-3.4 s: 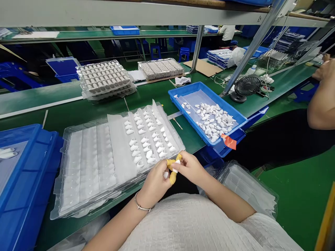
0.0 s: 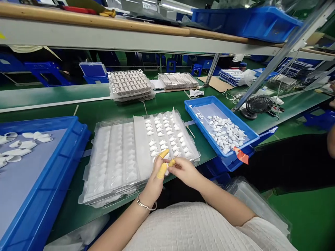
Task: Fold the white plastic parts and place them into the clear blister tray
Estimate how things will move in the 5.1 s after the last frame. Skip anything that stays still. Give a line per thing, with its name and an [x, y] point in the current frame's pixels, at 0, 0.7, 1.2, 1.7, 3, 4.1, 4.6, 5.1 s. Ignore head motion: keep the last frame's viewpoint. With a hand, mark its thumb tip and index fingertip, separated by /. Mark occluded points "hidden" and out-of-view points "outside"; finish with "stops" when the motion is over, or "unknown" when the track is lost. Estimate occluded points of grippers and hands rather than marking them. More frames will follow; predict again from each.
small white plastic part: [167, 168] [190, 165] [189, 164] [189, 167] [188, 165] [187, 164] stops
right hand: [169, 168]/[172, 169] [193, 152]/[196, 162] [191, 159]/[193, 165] [193, 156]/[195, 166] [193, 161]/[192, 164] [189, 168]/[191, 167] [191, 165]/[192, 166] [190, 166]/[190, 163]

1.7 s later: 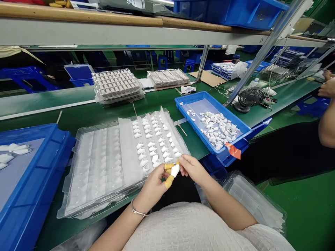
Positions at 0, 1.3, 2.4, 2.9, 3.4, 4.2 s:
right hand: [178, 158]/[181, 168] [178, 164]/[179, 167] [175, 171]/[177, 170] [176, 168]/[178, 168] [176, 168]/[176, 165] [176, 171]/[177, 168]

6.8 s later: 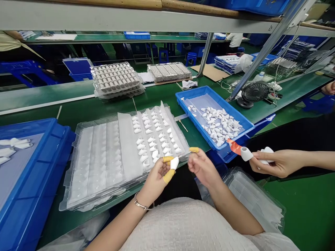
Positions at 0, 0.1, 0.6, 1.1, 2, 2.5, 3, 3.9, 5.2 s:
small white plastic part: [174, 163] [175, 164] [178, 168] [190, 182] [203, 174] [196, 180] [188, 186] [168, 173] hidden
small white plastic part: [246, 153] [246, 153] [240, 157] [199, 173] [214, 170] [211, 179] [199, 184] [179, 167] [136, 133]
left hand: [174, 169]/[173, 161] [174, 169]/[173, 160] [176, 173]/[179, 164] [197, 174]/[196, 176] [211, 175]/[212, 168] [211, 185]/[208, 174] [194, 187]/[197, 181] [177, 172]/[179, 167] [132, 179]/[136, 175]
right hand: [194, 159]/[193, 152] [211, 159]/[211, 146] [234, 158]/[227, 156] [193, 180]/[191, 161] [217, 159]/[216, 168] [217, 178]/[214, 183] [196, 177]/[203, 181] [184, 167]/[183, 168] [139, 130]/[142, 134]

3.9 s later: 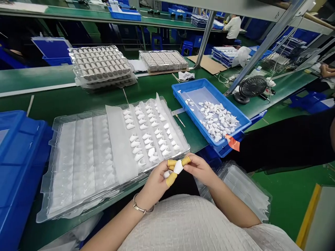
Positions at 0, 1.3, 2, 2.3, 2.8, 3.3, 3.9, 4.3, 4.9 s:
small white plastic part: [167, 174] hidden [108, 217] hidden hidden hidden hidden hidden hidden
small white plastic part: [178, 167] [129, 129] hidden hidden hidden hidden hidden hidden hidden
thin white foam sheet: hidden hidden hidden hidden outside outside outside outside [72, 211]
left hand: [176, 173]/[179, 166] [126, 181]/[131, 177] [117, 212]/[121, 200] [104, 229]/[106, 222] outside outside outside unknown
right hand: [184, 168]/[183, 168] [133, 126]/[135, 130] [131, 148]/[133, 146] [85, 250]/[92, 243] [59, 246]/[50, 244] [71, 242]/[52, 244] outside outside [93, 179]/[95, 163]

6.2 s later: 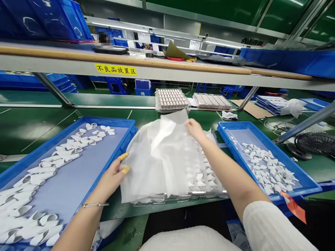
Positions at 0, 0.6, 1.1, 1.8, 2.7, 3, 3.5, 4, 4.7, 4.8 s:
small white plastic part: hidden hidden hidden hidden hidden hidden [169, 199] [209, 210] [204, 192] [204, 191]
thin white foam sheet: [158, 159] [178, 159] [185, 162] [181, 161] [189, 160] [188, 161] [184, 160] stops
left hand: [131, 166]/[129, 154] [133, 163]/[132, 155] [142, 165]/[140, 158] [144, 199]/[146, 192] [143, 205]/[146, 200] [142, 205]/[144, 200] [159, 186]/[168, 179] [206, 220]/[205, 204] [204, 198]/[203, 186] [204, 196]/[203, 189]
right hand: [185, 125]/[184, 127] [214, 136]/[214, 138] [217, 136]/[219, 135] [152, 143]/[153, 141] [154, 143]/[153, 141] [153, 142]/[152, 139] [171, 209]/[179, 213] [204, 219]/[211, 217] [211, 195]/[206, 198] [210, 194]/[205, 196]

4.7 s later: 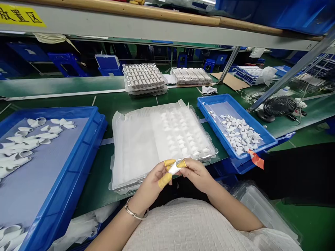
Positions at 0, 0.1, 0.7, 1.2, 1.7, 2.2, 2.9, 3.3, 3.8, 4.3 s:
small white plastic part: [174, 168] [174, 167] [179, 170] [181, 175] [179, 172] [174, 167] [177, 169] [174, 167] [174, 175] [120, 173]
left hand: [173, 173]/[175, 162] [173, 171]/[175, 164] [174, 177]/[174, 178] [175, 181]/[175, 182] [172, 178]/[174, 176] [173, 173]/[171, 168] [172, 174]/[173, 170] [174, 174]/[172, 167] [168, 180]/[173, 176] [118, 179]/[109, 175]
right hand: [180, 169]/[176, 172] [179, 169]/[176, 171] [180, 164]/[183, 174] [183, 172]/[187, 174] [183, 167]/[181, 168] [175, 174]/[174, 162] [182, 163]/[184, 170] [181, 168]/[179, 172] [178, 166]/[180, 174] [127, 173]/[131, 176]

